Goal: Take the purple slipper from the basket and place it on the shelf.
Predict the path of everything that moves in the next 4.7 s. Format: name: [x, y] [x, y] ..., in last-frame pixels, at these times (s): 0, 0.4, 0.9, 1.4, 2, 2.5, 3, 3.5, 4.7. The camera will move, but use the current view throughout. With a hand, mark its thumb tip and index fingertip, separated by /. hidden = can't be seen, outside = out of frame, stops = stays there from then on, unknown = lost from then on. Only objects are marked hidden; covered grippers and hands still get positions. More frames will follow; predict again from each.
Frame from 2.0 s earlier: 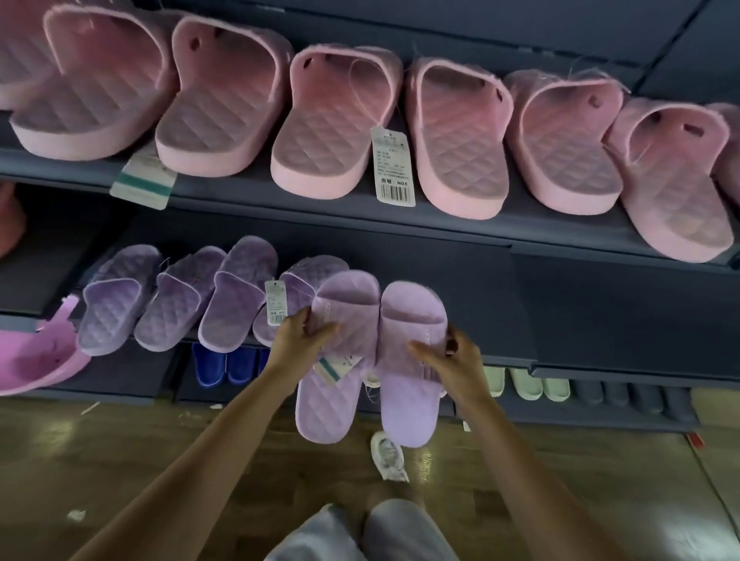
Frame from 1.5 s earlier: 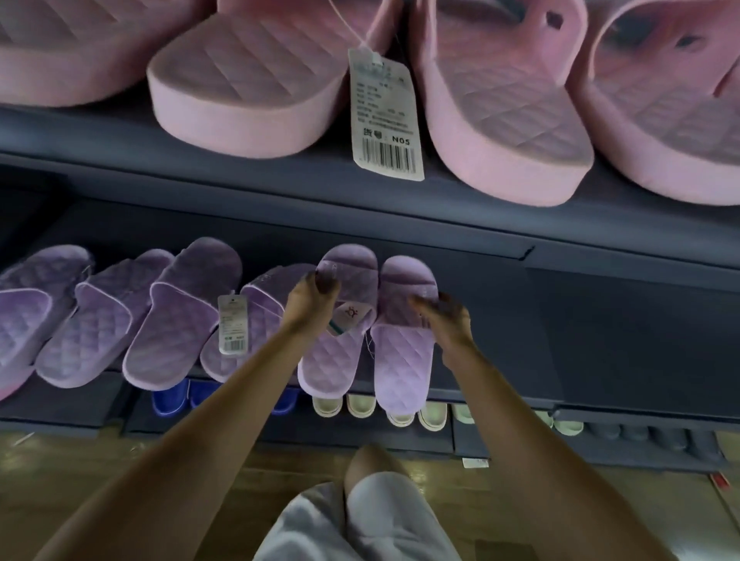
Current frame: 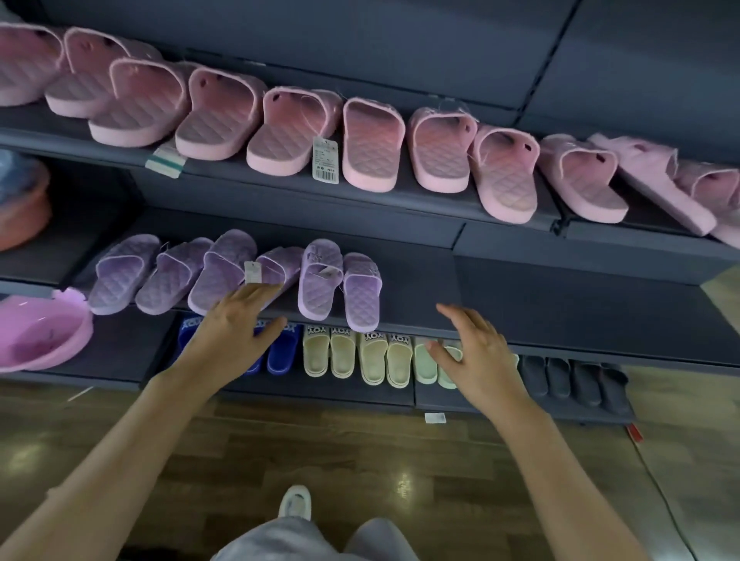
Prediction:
left hand: [278, 324]/[280, 288] [261, 462]/[252, 405] outside unknown
right hand: [425, 339]/[436, 303] [434, 432]/[439, 378] [208, 537]/[208, 451] outside outside outside outside outside outside

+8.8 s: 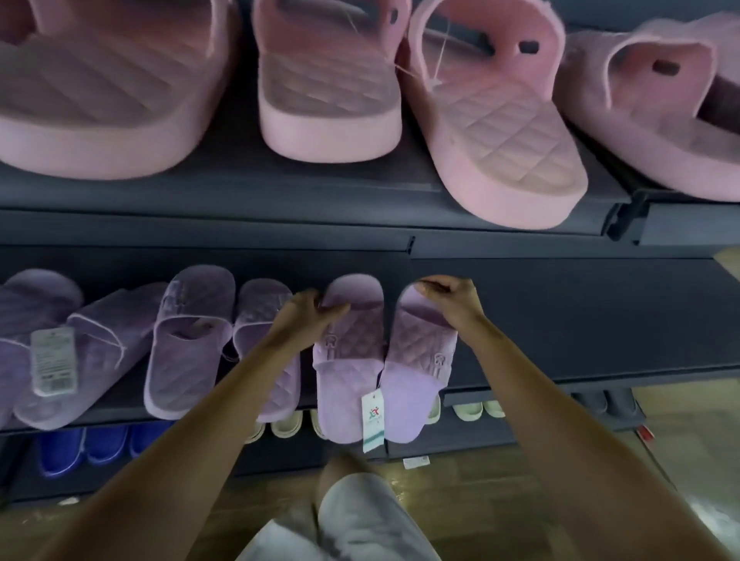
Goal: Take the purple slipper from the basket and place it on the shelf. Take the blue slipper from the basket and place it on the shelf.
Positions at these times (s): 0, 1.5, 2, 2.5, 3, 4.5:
left hand: [346, 305]/[328, 309] outside unknown
right hand: [419, 290]/[418, 282] outside unknown

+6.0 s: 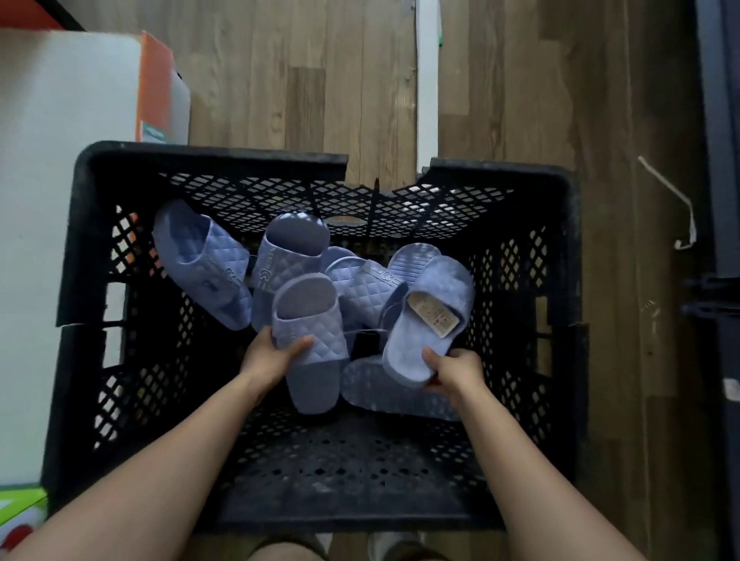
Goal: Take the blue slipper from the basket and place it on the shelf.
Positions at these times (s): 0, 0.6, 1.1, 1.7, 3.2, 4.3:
light blue slipper: [310, 341] [167, 397] hidden hidden hidden hidden
light blue slipper: [428, 320] [473, 346] hidden hidden hidden hidden
left hand: [315, 337]/[297, 331] [138, 382]/[139, 347] unknown
right hand: [420, 352]/[426, 357] [507, 454]/[528, 436] unknown

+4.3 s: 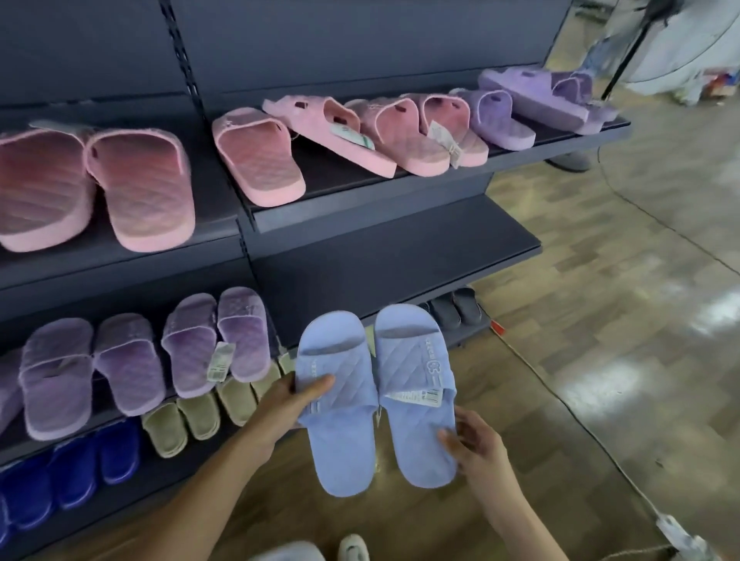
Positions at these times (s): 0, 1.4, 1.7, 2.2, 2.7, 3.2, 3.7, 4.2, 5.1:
light blue slipper: [338, 400] [301, 310] [300, 311] [300, 311] [300, 311] [300, 311] hidden hidden hidden
light blue slipper: [415, 393] [338, 297] [339, 298] [339, 298] [339, 298] [339, 298] hidden hidden hidden
left hand: [334, 375]/[335, 368] [296, 301]/[284, 295] [287, 309]/[272, 300] [252, 370]/[238, 346] outside/[58, 527] outside unknown
right hand: [439, 434]/[434, 424] [343, 310]/[348, 297] [346, 314]/[350, 293] [353, 358]/[352, 322] [256, 477]/[244, 417] outside unknown

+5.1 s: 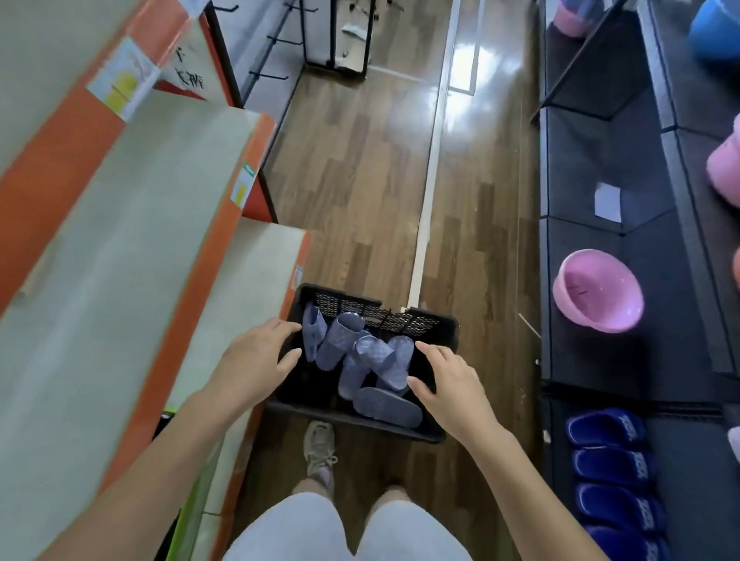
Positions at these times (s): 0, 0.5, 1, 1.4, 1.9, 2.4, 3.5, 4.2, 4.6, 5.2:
light blue slipper: [339, 340] [339, 340] [339, 340] [339, 340] [339, 340] [343, 337] [355, 373] [348, 359] [353, 333] [423, 299]
light blue slipper: [380, 360] [380, 360] [380, 360] [377, 358] [386, 360] [386, 356] [396, 368] [403, 360] [427, 332] [568, 321]
left hand: [300, 343]/[301, 318] [322, 340]/[321, 323] [343, 352]/[340, 341] [342, 359]/[339, 351] [337, 356]/[336, 348] [349, 337]/[337, 314] [358, 359]/[351, 348] [355, 338]/[345, 328] [363, 306]/[350, 294] [464, 278]/[438, 233]
right hand: [406, 370]/[414, 331] [394, 355]/[402, 336] [393, 359]/[400, 350] [377, 354]/[390, 344] [381, 358]/[396, 347] [381, 353]/[391, 346] [391, 355]/[407, 356] [399, 345]/[416, 342] [427, 317]/[442, 309] [571, 308]/[589, 285]

